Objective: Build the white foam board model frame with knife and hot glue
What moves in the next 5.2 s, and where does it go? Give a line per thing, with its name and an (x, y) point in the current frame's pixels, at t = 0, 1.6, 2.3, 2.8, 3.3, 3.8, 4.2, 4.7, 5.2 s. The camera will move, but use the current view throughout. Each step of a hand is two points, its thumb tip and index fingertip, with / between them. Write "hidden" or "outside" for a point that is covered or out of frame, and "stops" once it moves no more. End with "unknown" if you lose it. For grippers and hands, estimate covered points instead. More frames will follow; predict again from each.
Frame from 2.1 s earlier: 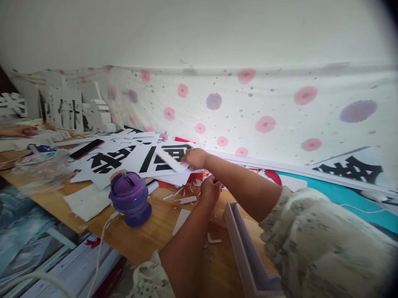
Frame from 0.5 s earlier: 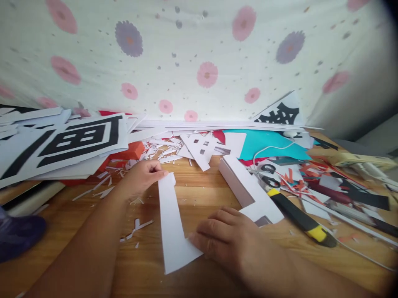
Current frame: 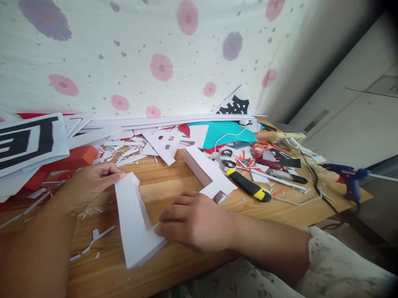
flat white U-shaped foam board cutout: (147, 241) (172, 223) (172, 223) (45, 112) (36, 131) (71, 147) (68, 143) stops
blue hot glue gun: (348, 176) (348, 176) (353, 172) (324, 168) (125, 172) (120, 173) (108, 178) (122, 172) (129, 171)
right hand: (165, 236)/(160, 231) (190, 254)/(187, 258) (360, 169)/(361, 170) (285, 177)/(284, 159) (151, 177)/(145, 171) (148, 177)/(148, 174) (139, 181)/(143, 177) (149, 176)/(150, 173) (155, 176)/(153, 173)

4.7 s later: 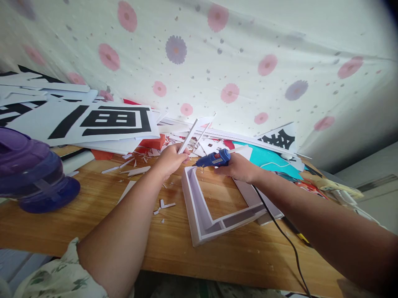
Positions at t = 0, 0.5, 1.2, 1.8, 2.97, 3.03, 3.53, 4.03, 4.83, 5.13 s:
blue hot glue gun: (215, 160) (219, 161) (217, 162) (218, 161) (212, 173) (213, 175) (217, 183) (224, 199) (240, 231) (248, 237)
right hand: (216, 171)/(213, 169) (220, 173)/(215, 170) (220, 173)/(213, 169) (218, 172)/(213, 169) (217, 183)/(213, 180) (218, 185)/(215, 181) (221, 193)/(223, 190) unknown

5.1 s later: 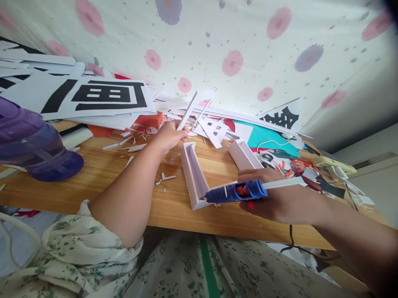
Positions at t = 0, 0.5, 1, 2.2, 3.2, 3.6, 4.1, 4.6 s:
blue hot glue gun: (238, 193) (243, 191) (245, 180) (226, 156) (213, 136) (214, 138) (240, 169) (244, 180)
right hand: (244, 202)/(255, 203) (250, 203)/(258, 203) (252, 192)/(257, 192) (234, 166)/(231, 165) (218, 146)/(213, 145) (221, 148)/(214, 147) (247, 180)/(239, 179) (255, 191)/(251, 192)

